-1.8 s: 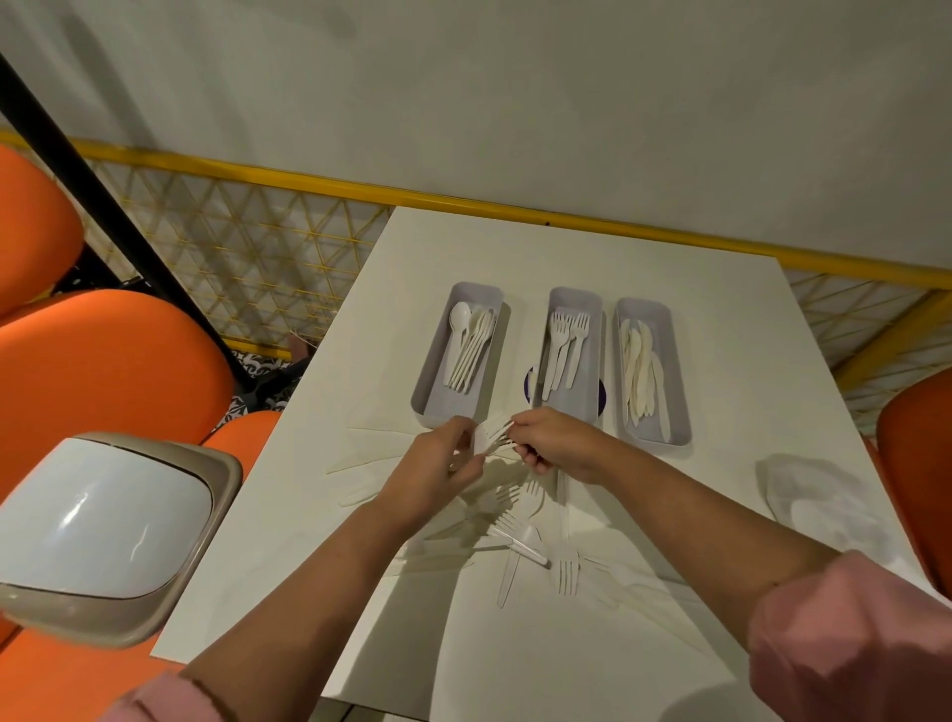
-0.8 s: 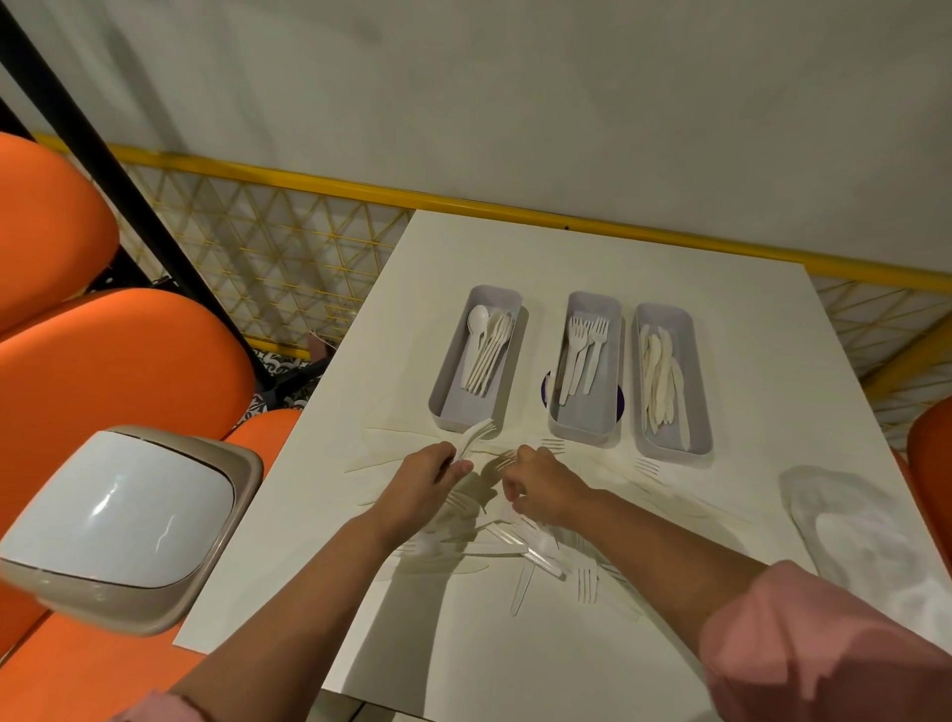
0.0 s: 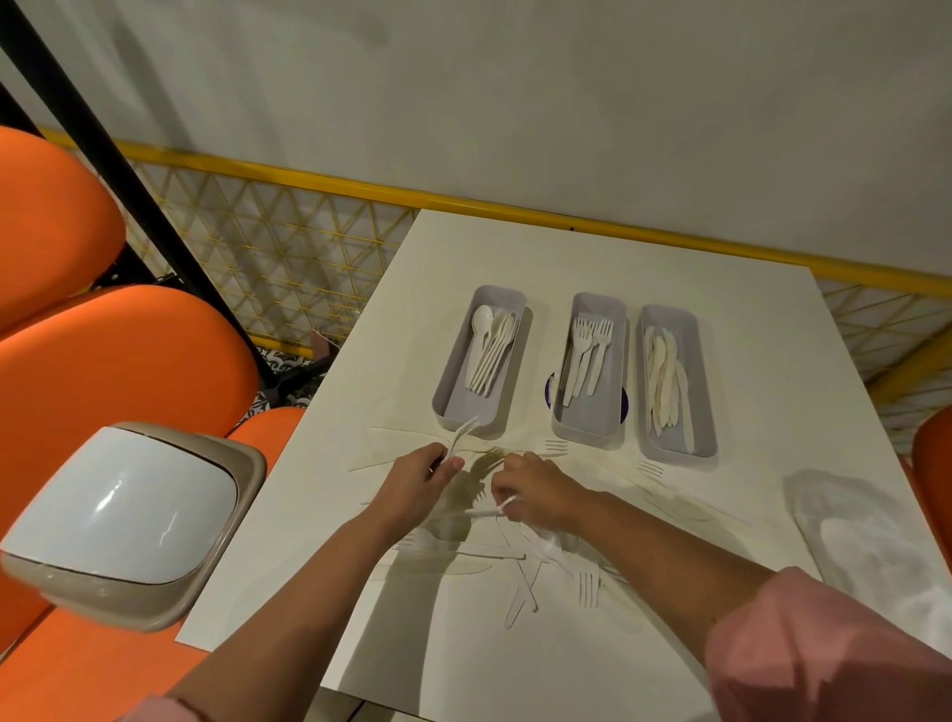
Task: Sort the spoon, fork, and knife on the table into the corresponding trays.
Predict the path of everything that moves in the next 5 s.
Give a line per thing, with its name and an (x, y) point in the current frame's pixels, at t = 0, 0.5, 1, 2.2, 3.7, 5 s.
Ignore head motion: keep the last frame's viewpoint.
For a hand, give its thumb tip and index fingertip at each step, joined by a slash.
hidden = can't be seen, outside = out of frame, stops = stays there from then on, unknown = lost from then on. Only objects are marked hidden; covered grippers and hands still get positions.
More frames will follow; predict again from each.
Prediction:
bunch of white plastic forks: (455, 444) (464, 443) (450, 444) (501, 411) (598, 341) (593, 355)
white plastic fork: (488, 514) (479, 460) hidden hidden hidden hidden
left hand: (458, 455)/(442, 481) (471, 450)/(464, 485) (454, 450)/(459, 478) (501, 418)/(506, 438) (567, 372)/(566, 361) (499, 382)/(501, 384)
right hand: (497, 502)/(492, 497) (490, 438)/(484, 434) (480, 470)/(488, 454) (519, 386)/(520, 367) (606, 353)/(603, 357) (539, 378)/(534, 376)

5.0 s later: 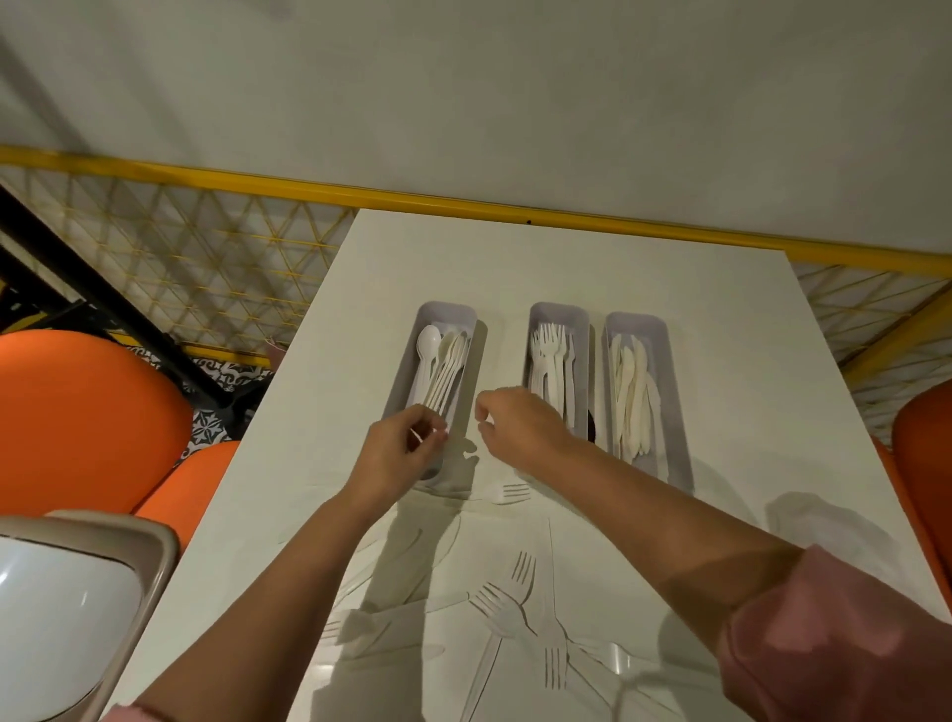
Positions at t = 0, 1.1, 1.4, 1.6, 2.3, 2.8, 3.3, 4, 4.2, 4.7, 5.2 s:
bunch of white plastic knives: hidden (424, 507) (438, 491) (438, 496) (446, 488) (462, 471) (480, 472) (394, 496) (379, 521) (370, 525) (370, 527)
left hand: (442, 430)/(445, 433) (372, 552)/(358, 528) (375, 563)/(368, 551) (377, 558)/(371, 567) (382, 534)/(391, 519) (406, 509)/(406, 510) (364, 461)/(377, 473) (358, 450)/(377, 469) (361, 452)/(384, 481) (355, 458)/(379, 488) (349, 462)/(364, 488)
right hand: (490, 421)/(485, 415) (494, 557)/(480, 526) (499, 556)/(489, 529) (467, 502)/(472, 508) (478, 512)/(466, 481) (447, 497)/(458, 491) (474, 459)/(476, 472) (434, 488)/(433, 503) (435, 471)/(423, 478) (407, 497)/(399, 476) (464, 550)/(451, 535)

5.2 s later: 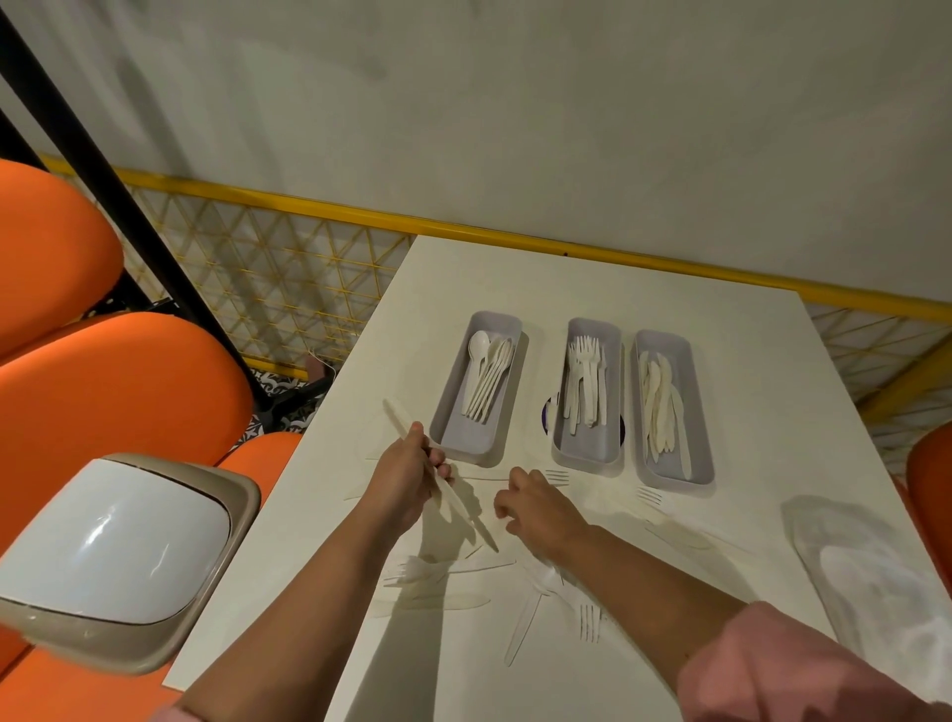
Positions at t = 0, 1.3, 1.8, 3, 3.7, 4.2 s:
bunch of white plastic knives: (439, 476) (557, 452) (611, 416) (661, 403) stops
left hand: (421, 425)/(434, 445) (572, 434)/(586, 448) (624, 390)/(630, 401) (645, 453)/(653, 422) (529, 436)/(532, 433) (423, 468)/(415, 434)
right hand: (508, 517)/(496, 506) (576, 386)/(578, 365) (611, 421)/(593, 418) (668, 421)/(660, 413) (586, 396)/(573, 381) (508, 444)/(497, 445)

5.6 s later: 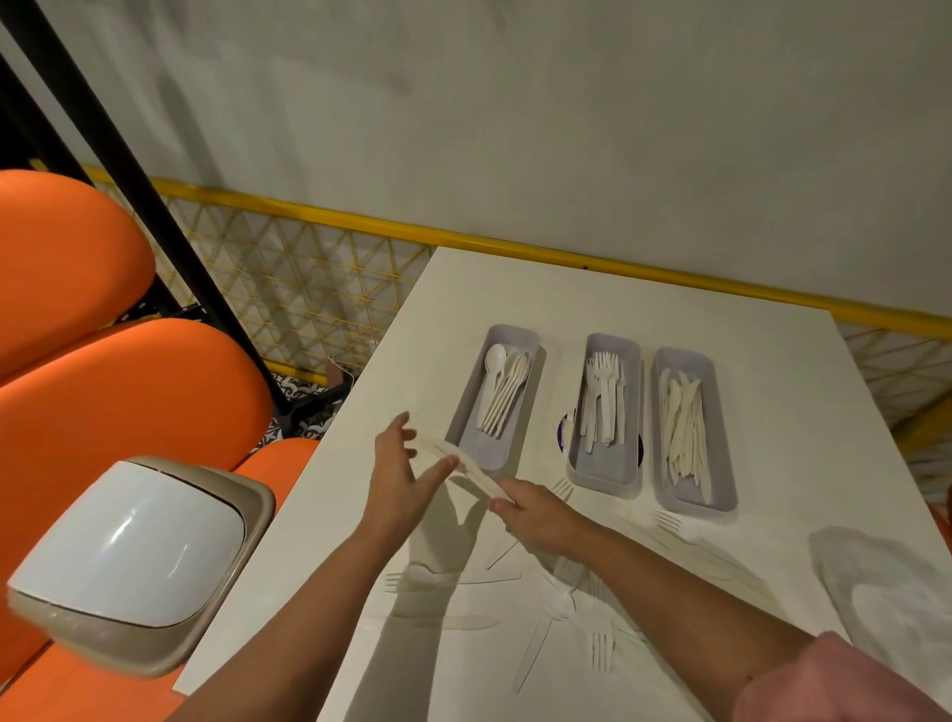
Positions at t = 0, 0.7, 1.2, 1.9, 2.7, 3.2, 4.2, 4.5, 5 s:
bunch of white plastic knives: (473, 473) (402, 472) (415, 479) (484, 455) (623, 411) (692, 432) stops
white plastic knife: (434, 622) (434, 622) (444, 611) (522, 489) hidden hidden hidden hidden hidden
white plastic fork: (528, 525) (528, 525) (528, 525) (528, 525) (528, 525) (528, 525) (539, 509) (542, 504) (533, 512)
left hand: (455, 453)/(410, 407) (409, 459)/(427, 481) (422, 466)/(439, 487) (506, 425)/(515, 457) (643, 420)/(654, 433) (679, 475)/(676, 450) (579, 447)/(587, 452) (551, 488)/(543, 484) (527, 509)/(526, 511)
right hand: (490, 496)/(489, 501) (452, 612)/(448, 585) (487, 595)/(481, 588) (515, 492)/(506, 510) (635, 448)/(617, 461) (709, 457)/(695, 457) (647, 464)/(630, 458) (605, 529)/(588, 527) (606, 581)/(590, 579)

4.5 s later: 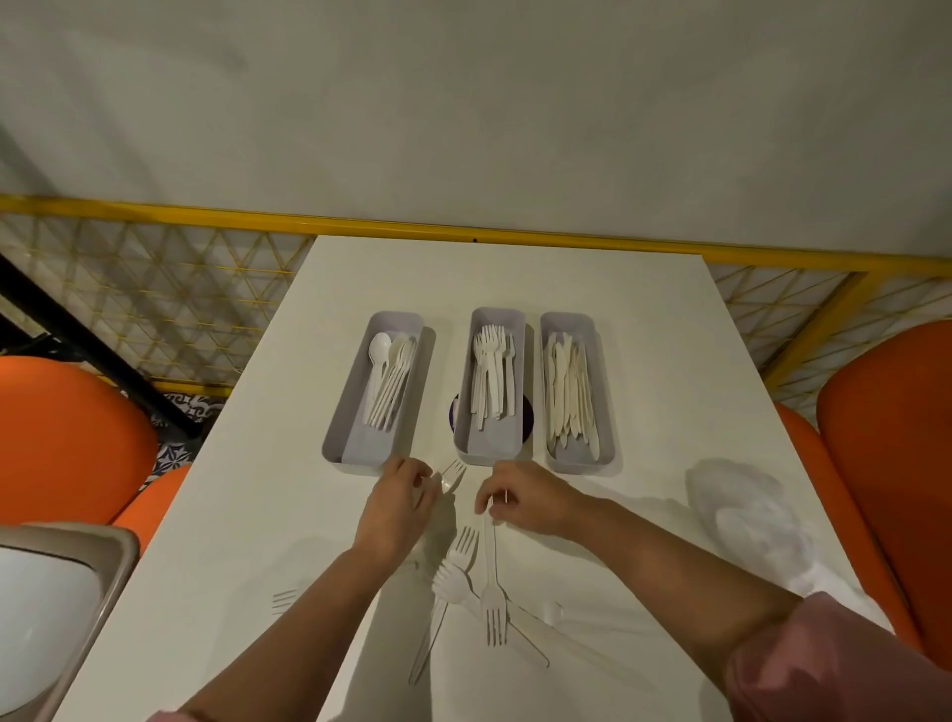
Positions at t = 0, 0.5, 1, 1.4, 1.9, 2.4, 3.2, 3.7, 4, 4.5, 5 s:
white plastic fork: (437, 490) (432, 499) (423, 466) (409, 470) (386, 491) (371, 508) (382, 516) (408, 504) (423, 478) (442, 421) (476, 393)
white plastic fork: (492, 581) (498, 590) (492, 551) (441, 471) (387, 492) (370, 509) (382, 517) hidden hidden hidden hidden
white plastic fork: (488, 612) (488, 612) (488, 612) (488, 612) (488, 612) (498, 622) (448, 548) (416, 506) (425, 483) hidden hidden
left hand: (436, 474)/(431, 470) (419, 498)/(420, 500) (406, 484)/(415, 477) (404, 462)/(428, 457) (385, 464)/(404, 477) (369, 476)/(389, 501) (384, 491)/(407, 510) (400, 462)/(444, 485) (436, 444)/(451, 476) (447, 395)/(455, 401) (473, 375)/(479, 400)
right hand: (488, 506)/(473, 507) (497, 555)/(484, 555) (502, 533)/(498, 540) (445, 471)/(445, 471) (416, 502)/(423, 502) (433, 580)/(467, 528) (423, 506)/(430, 496) (401, 456)/(403, 448) (425, 412)/(435, 395) (442, 446)/(442, 395) (473, 415)/(468, 392)

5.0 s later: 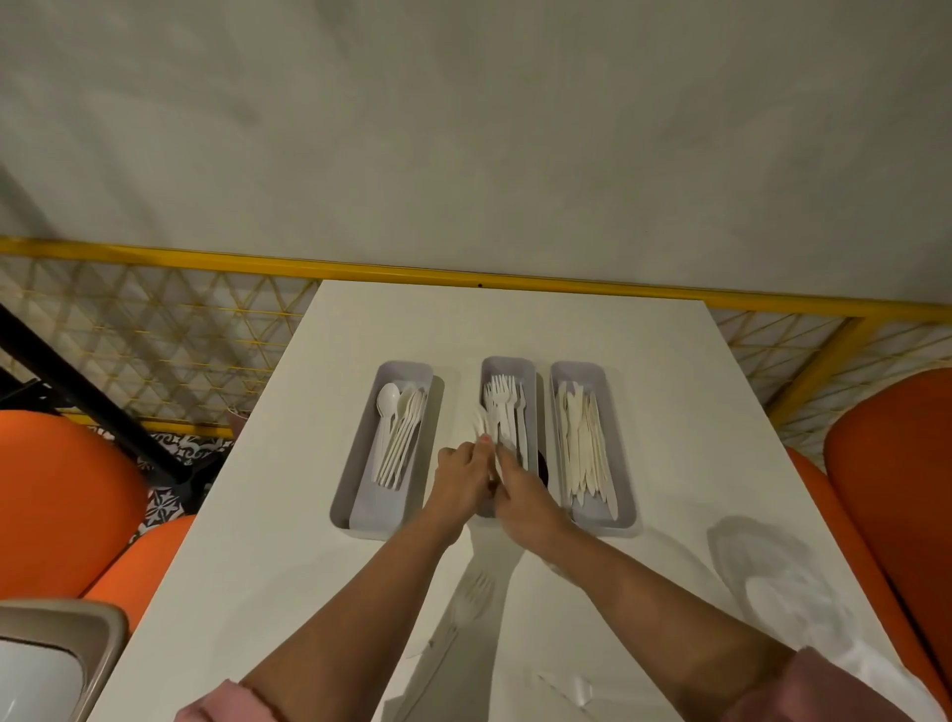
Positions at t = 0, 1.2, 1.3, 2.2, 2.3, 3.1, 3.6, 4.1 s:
white plastic fork: (492, 454) (513, 415) (513, 413) (515, 429) stops
white plastic fork: (446, 643) (446, 643) (446, 643) (446, 643) (446, 643) (458, 616) (428, 566) (454, 569)
white plastic fork: (298, 681) (298, 681) (298, 681) (298, 681) (298, 681) (360, 626) (428, 580) (454, 585)
left hand: (489, 436)/(495, 460) (479, 486)/(467, 456) (476, 490)/(462, 457) (379, 600)/(375, 608) (367, 617)/(356, 624) (345, 635)/(338, 630) (430, 537)/(443, 539) (489, 523)/(503, 557)
right hand: (491, 478)/(483, 452) (510, 445)/(517, 409) (512, 443)/(514, 405) (468, 592)/(445, 569) (474, 595)/(446, 572) (467, 605)/(461, 588) (427, 577)/(423, 564) (493, 517)/(491, 506)

